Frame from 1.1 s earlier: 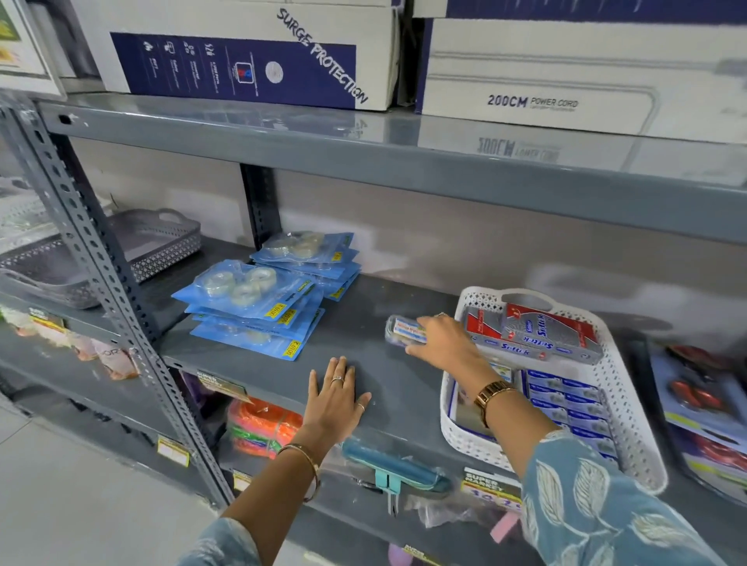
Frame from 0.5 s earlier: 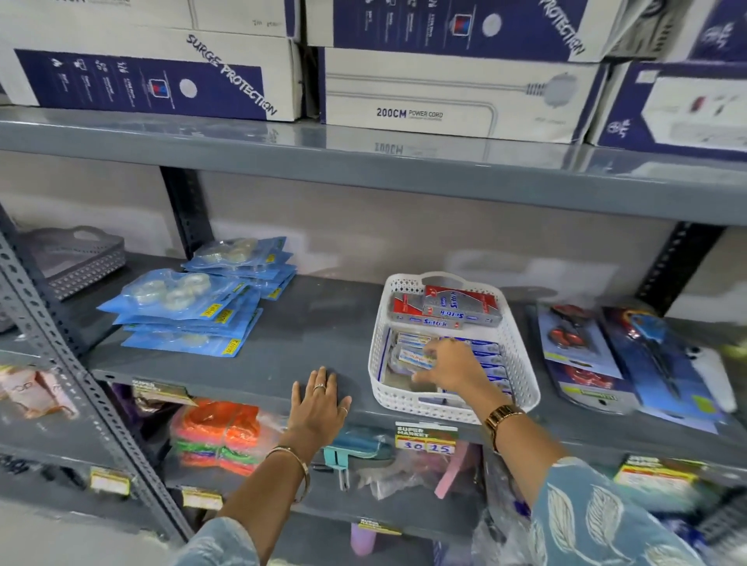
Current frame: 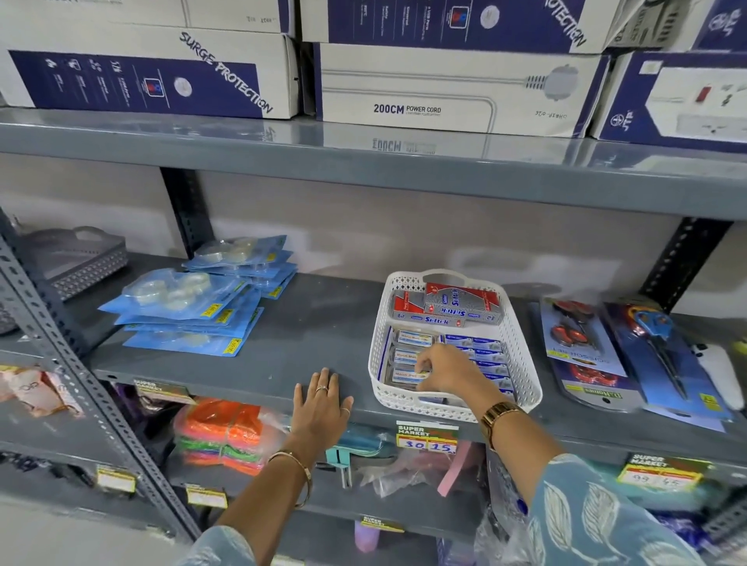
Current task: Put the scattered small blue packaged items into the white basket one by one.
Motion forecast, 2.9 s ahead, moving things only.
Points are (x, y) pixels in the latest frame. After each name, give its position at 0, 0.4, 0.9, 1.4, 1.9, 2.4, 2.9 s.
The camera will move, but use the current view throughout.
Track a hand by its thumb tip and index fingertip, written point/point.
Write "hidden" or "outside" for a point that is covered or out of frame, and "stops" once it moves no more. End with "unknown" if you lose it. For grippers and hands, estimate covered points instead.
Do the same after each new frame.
blue carton of clear packets: (407, 358) (407, 358) (407, 358) (407, 358) (414, 357) (415, 348) (417, 342)
carton of blue and white packets: (482, 362) (482, 362) (482, 362) (482, 362) (472, 365) (470, 355) (470, 346)
left hand: (348, 393)/(333, 369) (347, 394)/(333, 369) (347, 395)/(333, 370) (368, 358)/(364, 334) (401, 374)/(407, 364) (398, 358)/(405, 355) (408, 358)/(410, 348)
right hand: (417, 388)/(418, 372) (414, 381)/(411, 367) (423, 372)/(404, 373) (475, 386)/(465, 370) (483, 392)/(474, 376) (475, 368)/(470, 360) (475, 364)/(468, 342)

